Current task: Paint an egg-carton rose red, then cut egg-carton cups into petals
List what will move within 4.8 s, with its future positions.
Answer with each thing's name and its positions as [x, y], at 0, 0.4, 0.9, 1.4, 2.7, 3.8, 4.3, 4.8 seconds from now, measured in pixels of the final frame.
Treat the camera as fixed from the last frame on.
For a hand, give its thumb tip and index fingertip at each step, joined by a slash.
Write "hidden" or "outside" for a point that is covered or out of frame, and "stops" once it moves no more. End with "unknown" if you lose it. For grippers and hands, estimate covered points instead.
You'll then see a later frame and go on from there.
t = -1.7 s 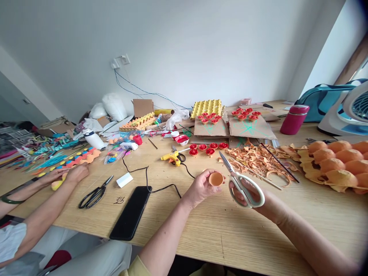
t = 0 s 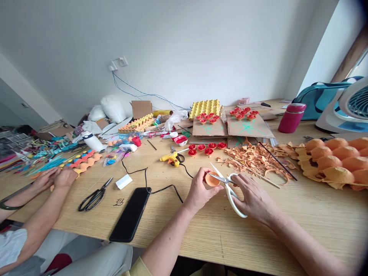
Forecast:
white-handled scissors: [229, 188] [229, 187] [231, 188] [233, 189] [233, 189] [237, 193] [240, 187] [237, 193]
left hand: [225, 187]/[213, 174] [224, 187]/[214, 174] [221, 186]/[215, 173] [220, 185]/[216, 174] [216, 188]/[219, 178] [215, 195]/[221, 185] [223, 194]/[218, 183] [222, 194]/[223, 184]
right hand: [229, 192]/[229, 185] [230, 192]/[232, 190] [232, 192]/[238, 194] [232, 193]/[239, 195] [233, 194]/[241, 194] [235, 195]/[242, 198] [238, 188]/[245, 192] [235, 196]/[239, 197]

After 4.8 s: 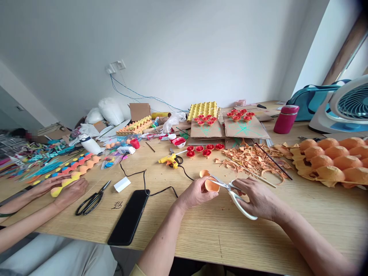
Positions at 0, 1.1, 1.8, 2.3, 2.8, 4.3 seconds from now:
white-handled scissors: [235, 193] [236, 186] [240, 179] [242, 181] [247, 181] [261, 194]
orange egg-carton cup: [212, 186] [212, 184] [192, 171] stops
orange egg-carton tray: [332, 159] [332, 159] [332, 159] [332, 159] [332, 159] outside
left hand: [220, 194]/[221, 184] [220, 195]/[217, 181] [195, 173]/[193, 167] [188, 177]/[190, 165] [188, 173]/[192, 167] [207, 175]/[209, 167]
right hand: [233, 197]/[237, 197] [233, 190]/[241, 192] [241, 181]/[247, 185] [243, 183]/[249, 184] [245, 181]/[247, 180] [337, 171]/[331, 159]

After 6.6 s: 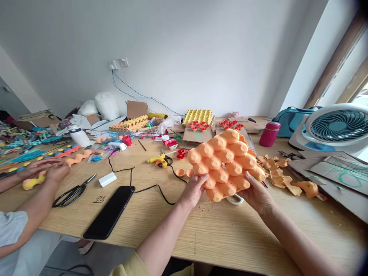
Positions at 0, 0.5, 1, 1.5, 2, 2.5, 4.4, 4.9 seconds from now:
orange egg-carton tray: [225, 165] [228, 160] [229, 162] [234, 180] [222, 160] [225, 162] [227, 160] [223, 165]
left hand: [210, 175]/[209, 165] [225, 186]/[218, 171] unknown
right hand: [244, 172]/[239, 163] [247, 170]/[237, 163] [249, 170]/[238, 163] [259, 170]/[247, 167] [260, 173]/[240, 167] [244, 175]/[235, 164] [248, 171]/[239, 164] [243, 175]/[237, 167]

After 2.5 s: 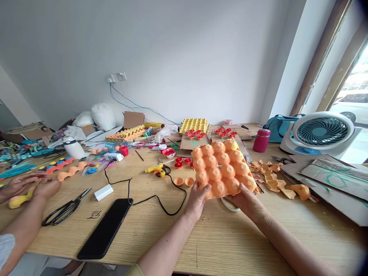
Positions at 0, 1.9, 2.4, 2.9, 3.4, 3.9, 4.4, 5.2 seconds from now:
orange egg-carton tray: [222, 169] [224, 167] [221, 172] [220, 174] [220, 175] [219, 176] [227, 196] [231, 200]
left hand: [210, 184]/[208, 174] [222, 192]/[215, 176] [211, 183]/[208, 174] [215, 185]/[211, 175] [216, 187]/[213, 174] [199, 174]/[199, 170] [206, 180]/[205, 179] [212, 184]/[211, 183]
right hand: [241, 181]/[232, 170] [245, 176]/[236, 170] [240, 181]/[234, 174] [242, 179]/[233, 176] [243, 178]/[234, 175] [241, 185]/[231, 174] [252, 178]/[234, 173] [245, 178]/[231, 178]

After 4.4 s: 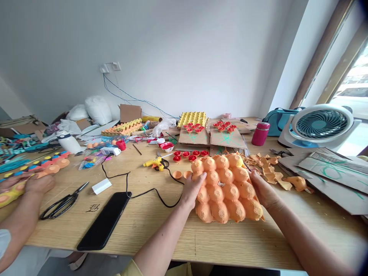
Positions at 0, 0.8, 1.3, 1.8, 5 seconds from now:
orange egg-carton tray: [225, 188] [229, 192] [235, 195] [227, 198] [228, 178]
left hand: [205, 173]/[204, 172] [210, 176]/[209, 176] [213, 178]/[213, 172] unknown
right hand: [250, 170]/[233, 166] [243, 171]/[229, 171] [248, 171]/[232, 172] [246, 176]/[237, 171] [240, 161]/[231, 162]

